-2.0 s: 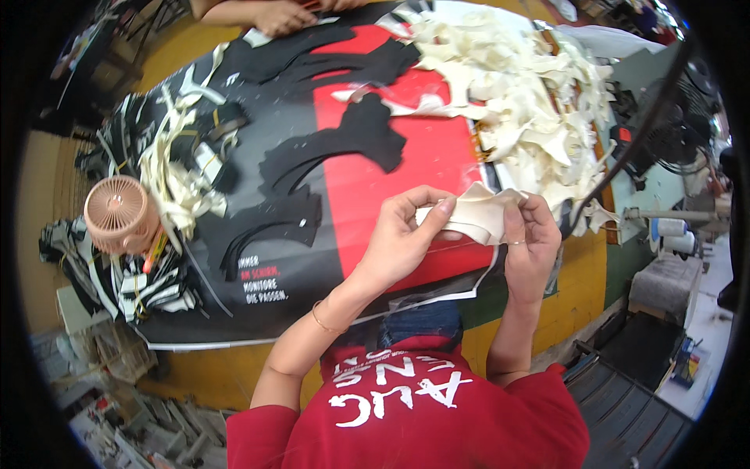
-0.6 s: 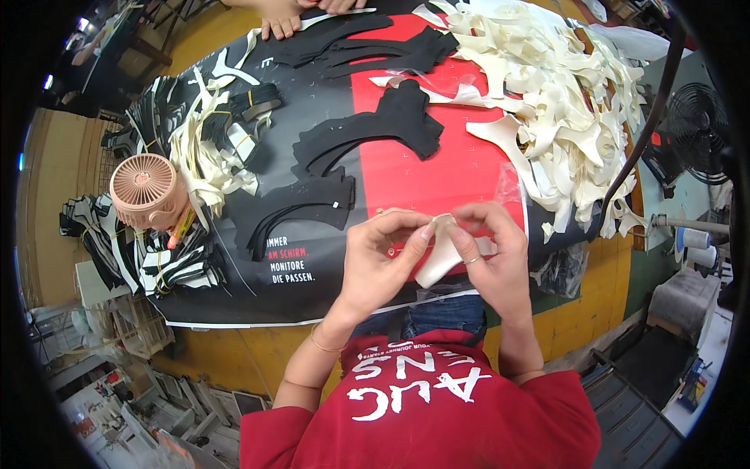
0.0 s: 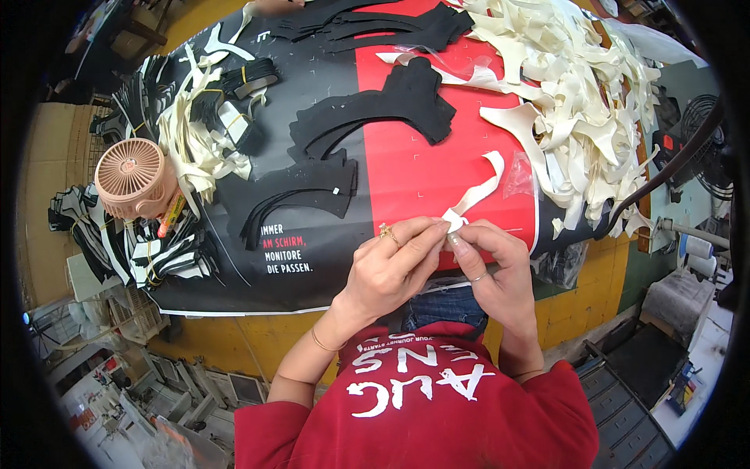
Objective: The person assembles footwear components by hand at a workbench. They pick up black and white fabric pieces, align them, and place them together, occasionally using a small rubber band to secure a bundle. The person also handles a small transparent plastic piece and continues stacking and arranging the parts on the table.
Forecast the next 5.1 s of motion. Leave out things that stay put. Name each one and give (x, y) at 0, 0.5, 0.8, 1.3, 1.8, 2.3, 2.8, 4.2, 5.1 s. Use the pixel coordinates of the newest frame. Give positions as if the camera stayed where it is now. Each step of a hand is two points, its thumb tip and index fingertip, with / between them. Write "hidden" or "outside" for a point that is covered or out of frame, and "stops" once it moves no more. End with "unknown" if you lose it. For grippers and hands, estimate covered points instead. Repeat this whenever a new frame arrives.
white Y-shaped fabric piece: (462, 211) (460, 216) (458, 218) (454, 242) (583, 264) (525, 287) (484, 264) (411, 221) (409, 222)
black curved fabric piece: (287, 184) (287, 184) (287, 184) (287, 184) (287, 184) (287, 184) (312, 184) (412, 210) (412, 207)
white backing paper: (462, 211) (460, 216) (458, 218) (420, 266) (450, 223) hidden hidden hidden hidden
left hand: (434, 241)/(442, 221) (431, 242)/(438, 227) (437, 247)/(441, 229) (396, 220)/(405, 219) (426, 191)/(438, 186) (371, 157)/(351, 114) (302, 203)/(286, 173) (393, 277)/(382, 247) (394, 276)/(383, 247)
right hand: (454, 244)/(450, 235) (458, 243)/(444, 239) (456, 245)/(448, 241) (487, 268)/(478, 264) (634, 280)/(618, 282) (528, 262)/(528, 245) (477, 258)/(483, 199) (397, 223)/(401, 214) (395, 222)/(399, 211)

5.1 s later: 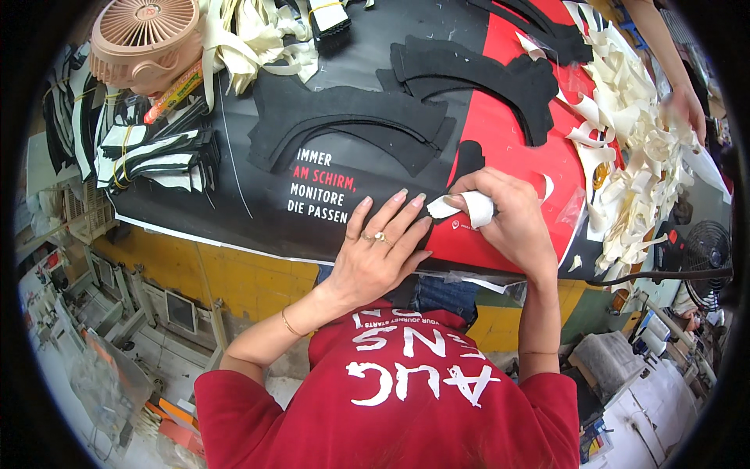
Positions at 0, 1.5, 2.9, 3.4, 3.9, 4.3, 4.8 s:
white Y-shaped fabric piece: (469, 206) (466, 193) (477, 209) (472, 211) (471, 203) (462, 218) (457, 255)
black curved fabric piece: (451, 185) (446, 182) (469, 202) (477, 194) (475, 191) (478, 194) (476, 199)
left hand: (420, 253)/(426, 220) (424, 250)/(438, 211) (438, 231)/(451, 185) (453, 226)/(440, 211) (451, 224)/(439, 202) (458, 190)/(467, 176) (458, 185)/(451, 161)
right hand: (454, 201)/(461, 190) (476, 177)/(494, 160) (496, 215)/(517, 206) (481, 225)/(493, 212) (464, 194)/(485, 186) (464, 203)/(476, 200) (453, 273)/(459, 265)

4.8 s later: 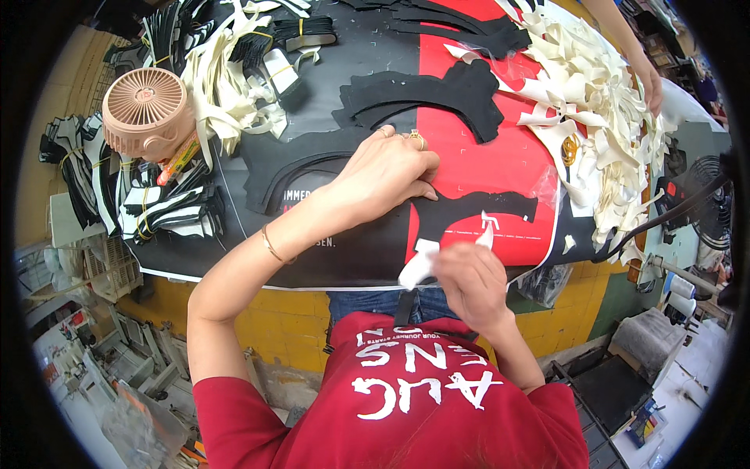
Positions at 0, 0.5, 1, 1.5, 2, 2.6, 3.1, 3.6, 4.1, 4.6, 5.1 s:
white Y-shaped fabric piece: (436, 258) (448, 226) (441, 216) (442, 216) (440, 212) (443, 209) (449, 208) (460, 209) (457, 220) (442, 228) (444, 226)
black curved fabric piece: (459, 208) (456, 210) (453, 206) (454, 207) (453, 206) (454, 205) (468, 199) (470, 198) (466, 209) (447, 223) (450, 220)
left hand: (429, 196)/(417, 176) (407, 210)/(405, 190) (403, 214)/(407, 190) (403, 216)/(409, 188) (419, 235)/(413, 185) (409, 238)/(418, 195) (418, 248)/(424, 194) (416, 252)/(423, 194) (427, 247)/(437, 209) (409, 253)/(418, 223) (390, 250)/(423, 226)
right hand: (437, 275)/(438, 266) (449, 210)/(451, 217) (434, 193)/(446, 202) (433, 193)/(445, 201) (430, 193)/(447, 198) (433, 210)/(448, 197) (459, 243)/(445, 230) (458, 250)/(444, 234) (448, 271)/(447, 251) (449, 237)/(469, 221) (496, 234)/(495, 226)

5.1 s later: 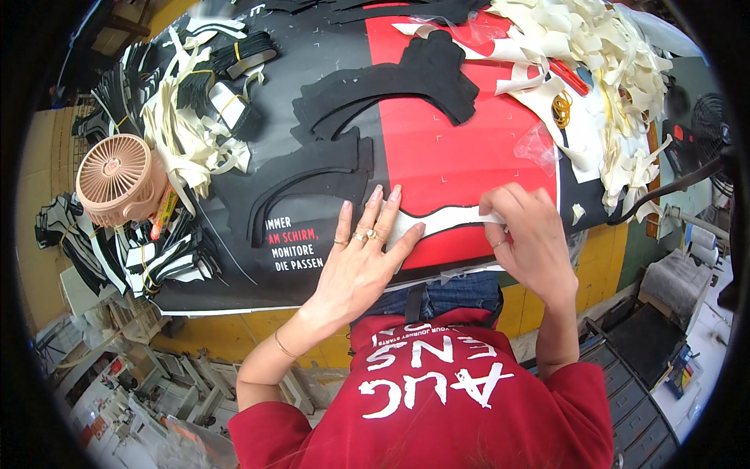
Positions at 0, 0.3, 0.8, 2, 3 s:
white Y-shaped fabric piece: (436, 220) (438, 223) (439, 222) (409, 238) (239, 192)
black curved fabric piece: (442, 213) (443, 217) (445, 217) (414, 236) (244, 196)
left hand: (387, 254)/(415, 224) (391, 262)/(421, 229) (380, 260)/(418, 228) (417, 265)/(423, 231) (238, 236)/(234, 218)
right hand: (494, 220)/(491, 212) (491, 242)/(491, 232) (508, 217)/(517, 202) (522, 232)/(528, 204) (305, 134)/(302, 106)

